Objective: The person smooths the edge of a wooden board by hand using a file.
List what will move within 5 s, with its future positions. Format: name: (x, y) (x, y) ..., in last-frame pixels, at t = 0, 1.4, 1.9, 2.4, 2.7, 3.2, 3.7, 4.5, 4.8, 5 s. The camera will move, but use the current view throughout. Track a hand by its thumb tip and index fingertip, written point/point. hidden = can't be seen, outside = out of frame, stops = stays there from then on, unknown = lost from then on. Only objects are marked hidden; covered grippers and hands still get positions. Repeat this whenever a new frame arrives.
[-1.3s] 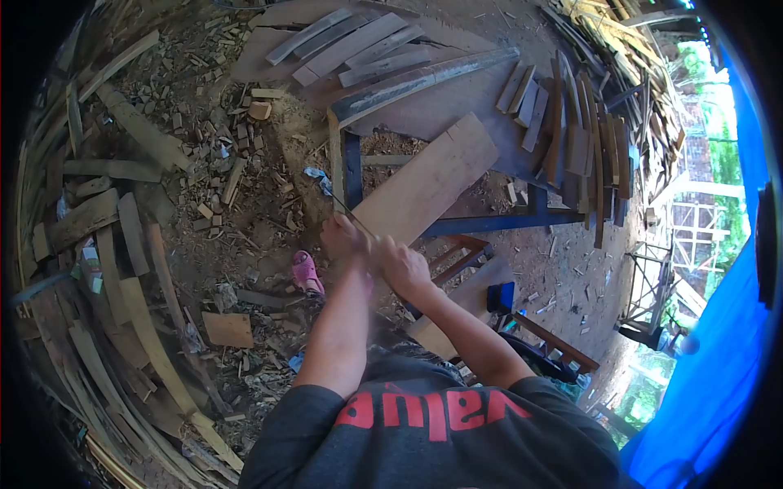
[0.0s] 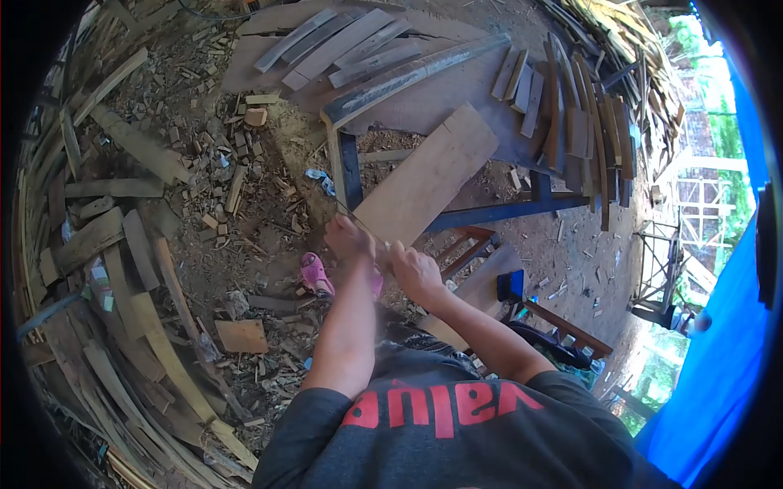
metal hand file: (362, 226) (345, 209) (356, 220) (362, 227) (353, 219) (364, 228) (360, 222) (361, 224) (363, 227) (349, 212)
right hand: (396, 261)/(398, 255) (374, 239)/(376, 230) (386, 247)/(390, 241) (396, 259)/(398, 256) (384, 246)/(389, 242) (403, 263)/(405, 259) (394, 258)/(397, 252) (394, 261)/(398, 254) (394, 262)/(399, 254) (379, 242)/(382, 236)

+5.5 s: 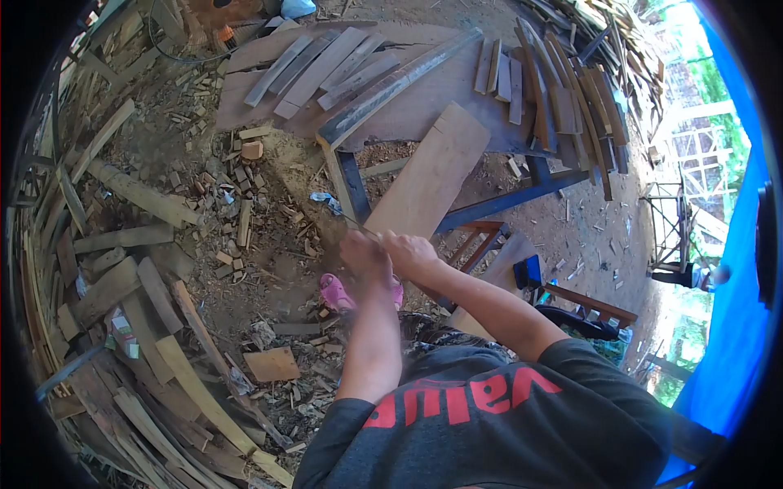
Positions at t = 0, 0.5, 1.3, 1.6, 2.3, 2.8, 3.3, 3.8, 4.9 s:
metal hand file: (360, 226) (372, 235) (375, 236) (358, 225) (368, 232) (359, 225) (371, 234) (380, 241) (381, 243)
right hand: (394, 253)/(394, 246) (415, 264)/(415, 257) (412, 264)/(413, 256) (393, 252)/(393, 243) (393, 254)/(399, 245) (390, 250)/(394, 242) (407, 262)/(408, 255) (417, 268)/(418, 262) (414, 280)/(418, 262)

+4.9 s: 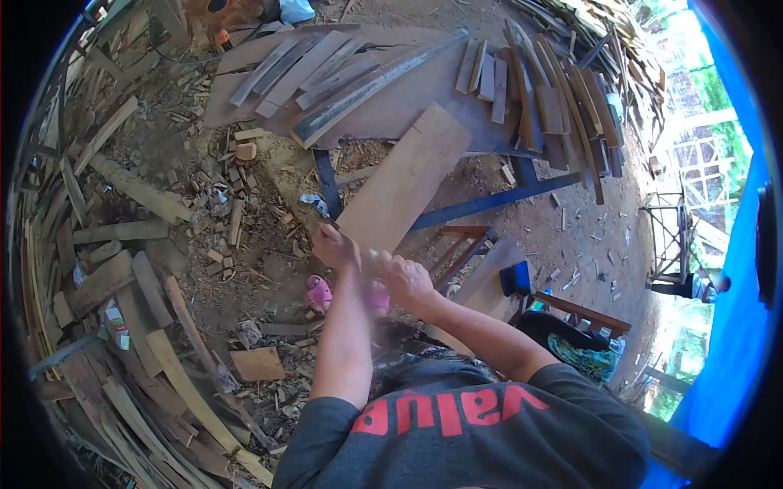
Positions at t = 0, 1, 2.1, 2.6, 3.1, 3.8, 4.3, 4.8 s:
metal hand file: (347, 238) (339, 232) (358, 248) (338, 232) (318, 218) (327, 226) (316, 218) (317, 218)
wide flat wooden board: (405, 178) (398, 174) (394, 170) stops
right hand: (381, 277)/(385, 259) (369, 254)/(372, 253) (385, 267)/(388, 257) (378, 254)/(380, 253) (357, 241)/(359, 236) (373, 255)/(375, 251) (352, 238)/(355, 233) (360, 243)/(362, 237)

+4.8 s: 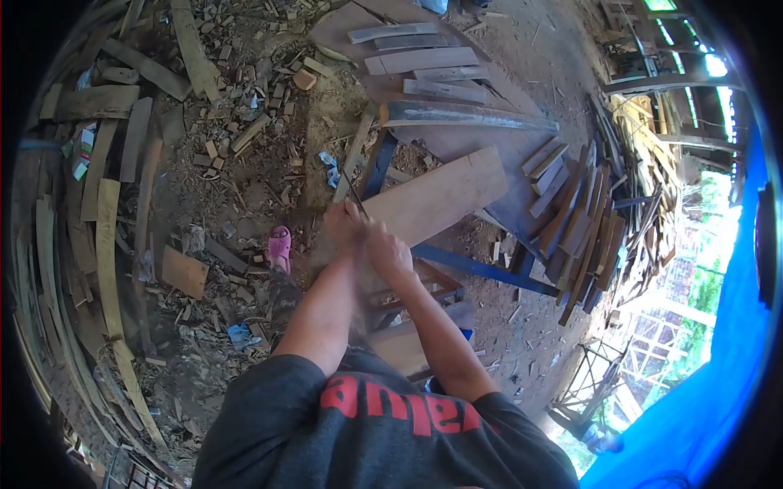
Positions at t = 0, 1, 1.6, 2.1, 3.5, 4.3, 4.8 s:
metal hand file: (354, 193) (361, 210) (352, 193) (362, 207) (357, 200) (360, 205) (352, 191)
right hand: (377, 240)/(381, 236) (383, 254)/(387, 252) (375, 235)/(378, 230) (382, 253)/(387, 250) (379, 244)/(381, 240) (381, 250)/(385, 247) (373, 235)/(379, 231)

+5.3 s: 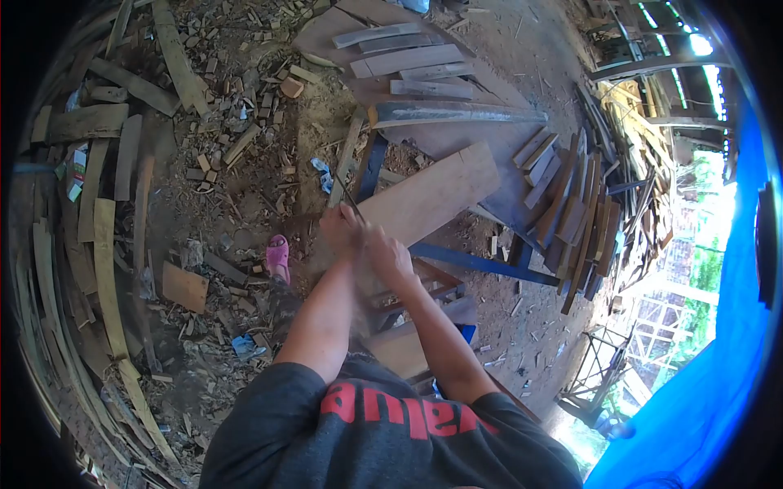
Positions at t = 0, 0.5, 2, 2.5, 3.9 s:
metal hand file: (350, 200) (362, 220) (347, 196) (355, 210) (379, 256)
right hand: (375, 242)/(378, 237) (381, 254)/(385, 251) (372, 236)/(375, 233) (376, 250)/(381, 246) (404, 303)/(407, 300)

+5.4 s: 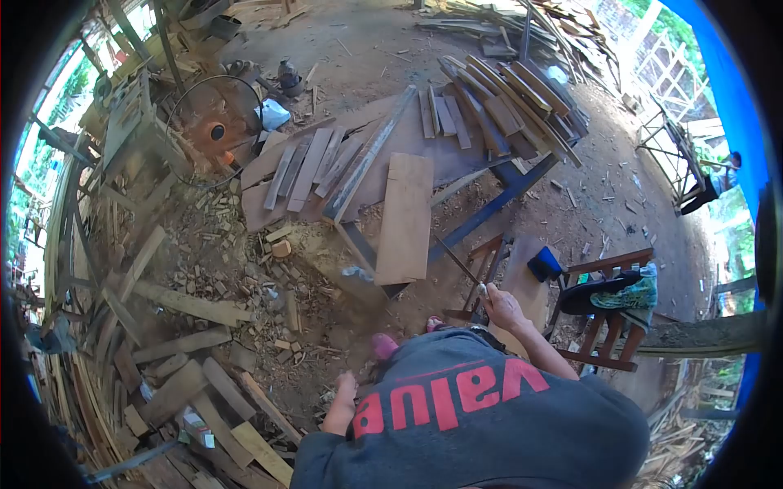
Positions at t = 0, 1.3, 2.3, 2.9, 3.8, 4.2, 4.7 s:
metal hand file: (458, 262) (425, 153) (439, 165) (428, 165) (440, 133) (428, 129) (401, 126)
wide flat wooden board: (406, 218) (402, 200) (320, 163) stops
long tapered wooden beam: (369, 153) (369, 153) (369, 153) (377, 153) (387, 142) (390, 145) (391, 147)
left hand: (353, 372)/(356, 374) (385, 197)/(380, 219) (319, 154)/(309, 153) (363, 167)/(346, 162) (384, 153)/(373, 138) (389, 152)/(380, 138) (385, 130)/(380, 140)
right hand: (485, 298)/(491, 294) (453, 177)/(456, 177) (463, 192)/(468, 193) (453, 194)/(459, 194) (469, 159)/(466, 154) (460, 151)/(461, 150) (434, 146)/(437, 144)

